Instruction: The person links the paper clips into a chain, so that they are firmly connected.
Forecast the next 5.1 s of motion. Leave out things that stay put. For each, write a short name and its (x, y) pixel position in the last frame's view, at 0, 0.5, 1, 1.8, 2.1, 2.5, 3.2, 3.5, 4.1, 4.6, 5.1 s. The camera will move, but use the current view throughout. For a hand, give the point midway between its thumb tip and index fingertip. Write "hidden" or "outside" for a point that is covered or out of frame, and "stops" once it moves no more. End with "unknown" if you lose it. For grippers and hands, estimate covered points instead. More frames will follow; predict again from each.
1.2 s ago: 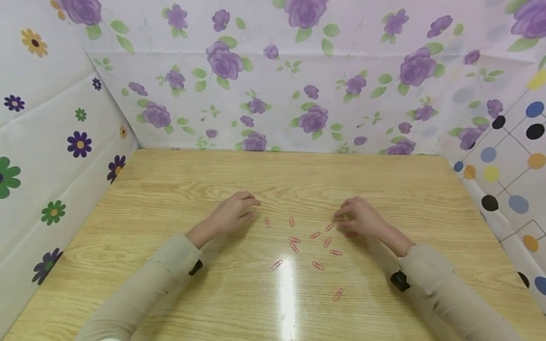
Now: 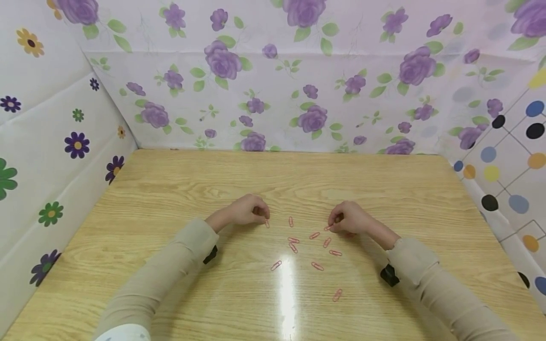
pink paper clip: (266, 223) (268, 222) (269, 218) (278, 217) (282, 219) (288, 218) (301, 219) (306, 219) stops
pink paper clip: (328, 227) (329, 227) (329, 224) (329, 222) (326, 222) (323, 220) (318, 221) stops
left hand: (264, 219) (263, 220) (265, 216) (274, 216) (277, 218) (283, 217) (295, 218) (301, 217) stops

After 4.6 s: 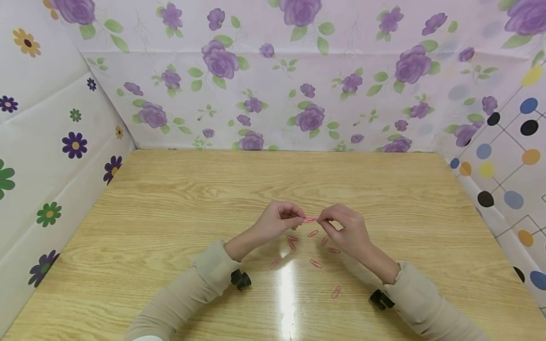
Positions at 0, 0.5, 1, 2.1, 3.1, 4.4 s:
right hand: (315, 219) (315, 220) (318, 218) (313, 221) (342, 221) (347, 231)

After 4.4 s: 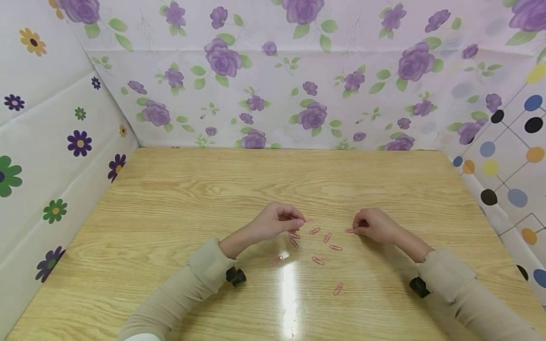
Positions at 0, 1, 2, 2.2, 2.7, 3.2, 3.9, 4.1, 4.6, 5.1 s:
pink paper clip: (350, 230) (336, 219) (319, 219) (317, 220) (316, 221) (318, 223) (316, 222) (314, 224) (313, 224) (308, 223)
right hand: (349, 229) (334, 222) (318, 222) (316, 222) (316, 224) (318, 226) (317, 222) (316, 222) (313, 223) (320, 219)

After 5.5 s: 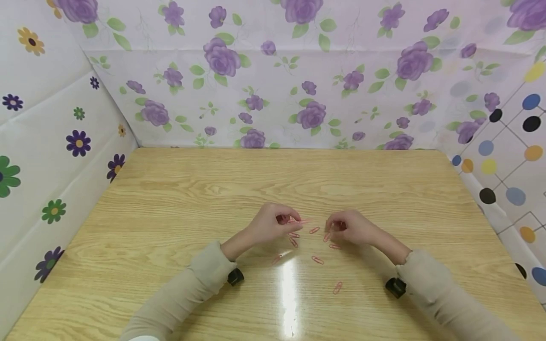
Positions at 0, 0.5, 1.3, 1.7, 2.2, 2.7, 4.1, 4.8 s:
pink paper clip: (327, 237) (328, 237) (328, 240) (329, 238) (330, 235) (326, 227) (313, 222) (312, 222)
right hand: (324, 231) (325, 235) (327, 238) (329, 235) (328, 232) (326, 226) (313, 222) (313, 222)

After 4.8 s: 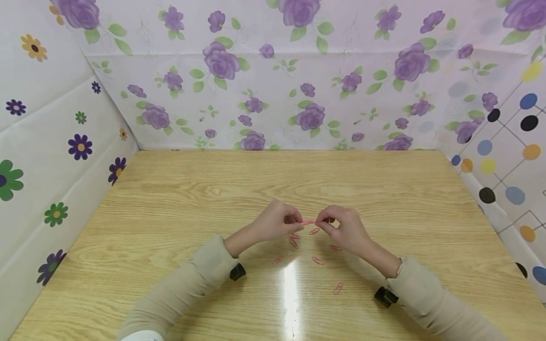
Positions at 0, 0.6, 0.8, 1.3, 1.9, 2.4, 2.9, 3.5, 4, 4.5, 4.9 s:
pink paper clip: (311, 223) (314, 223) (315, 223) (312, 225) (311, 226) (312, 223) (305, 223) (297, 219) (286, 213) (279, 209) (278, 208)
pink paper clip: (336, 247) (336, 247) (336, 247) (336, 247) (336, 247) (336, 247) (336, 247) (336, 247) (334, 248) (332, 252) (327, 231)
left hand: (299, 225) (297, 226) (296, 226) (297, 225) (304, 224) (303, 225) (299, 223) (293, 218) (281, 214) (274, 211) (273, 210)
right hand: (313, 223) (316, 222) (317, 222) (314, 224) (310, 223) (314, 223) (327, 231) (334, 249) (332, 250) (332, 250) (325, 232)

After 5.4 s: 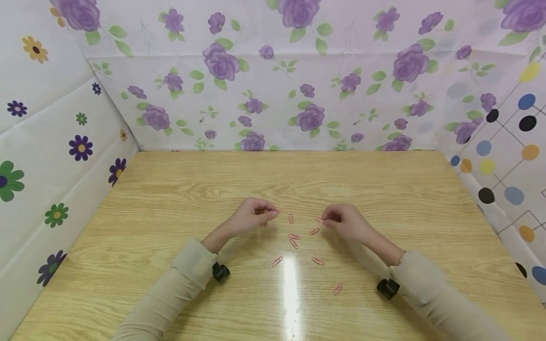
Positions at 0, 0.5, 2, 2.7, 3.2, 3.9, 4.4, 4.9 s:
pink paper clip: (320, 220) (311, 213) (291, 212) (290, 216) (286, 219) (286, 220) (284, 218) (282, 217)
right hand: (318, 220) (309, 214) (291, 211) (290, 214) (286, 217) (294, 216) (313, 229) (313, 231)

